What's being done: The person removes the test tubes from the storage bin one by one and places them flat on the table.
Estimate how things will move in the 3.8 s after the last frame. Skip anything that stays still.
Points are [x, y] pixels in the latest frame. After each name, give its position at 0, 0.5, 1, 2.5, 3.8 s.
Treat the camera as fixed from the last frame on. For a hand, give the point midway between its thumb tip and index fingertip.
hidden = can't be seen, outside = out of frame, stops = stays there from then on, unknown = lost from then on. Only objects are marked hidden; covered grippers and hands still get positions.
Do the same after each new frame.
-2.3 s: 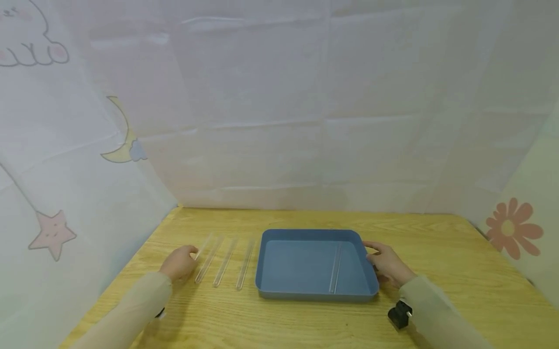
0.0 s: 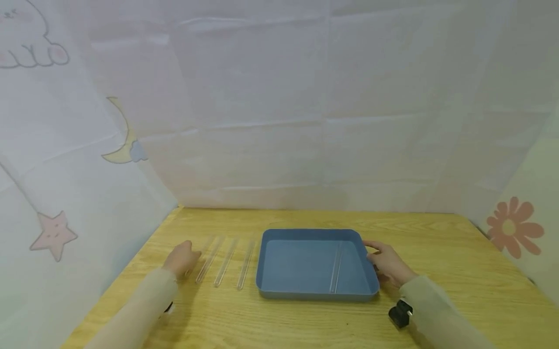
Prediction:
left hand: [199, 251] [200, 249] [207, 254] [240, 257] [270, 262]

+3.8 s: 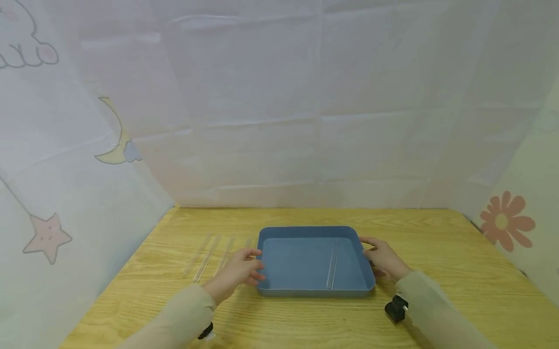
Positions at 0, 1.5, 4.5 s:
left hand: [267, 261] [305, 269] unknown

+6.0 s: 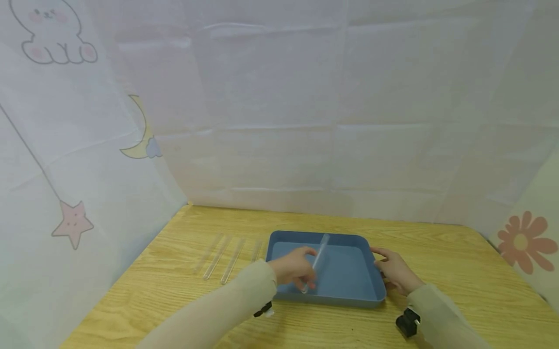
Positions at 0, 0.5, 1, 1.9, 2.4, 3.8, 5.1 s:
clear glass test tube: [316, 263] [303, 262] [294, 261] [268, 258] [263, 256] [237, 253] [222, 252]
left hand: [325, 268] [312, 267] [301, 264] [274, 259] [268, 258] [242, 257] [226, 257]

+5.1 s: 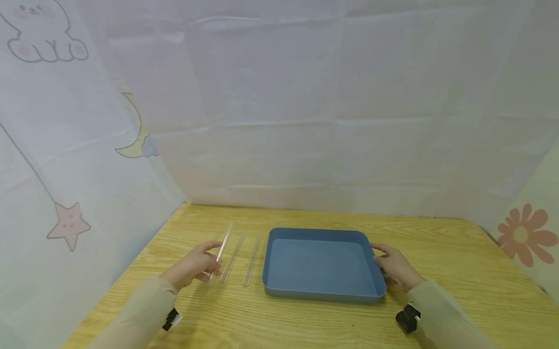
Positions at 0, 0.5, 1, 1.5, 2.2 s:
clear glass test tube: [221, 251] [214, 253] [207, 252] [199, 251] [194, 248]
left hand: [225, 256] [218, 256] [211, 257] [202, 254] [196, 250]

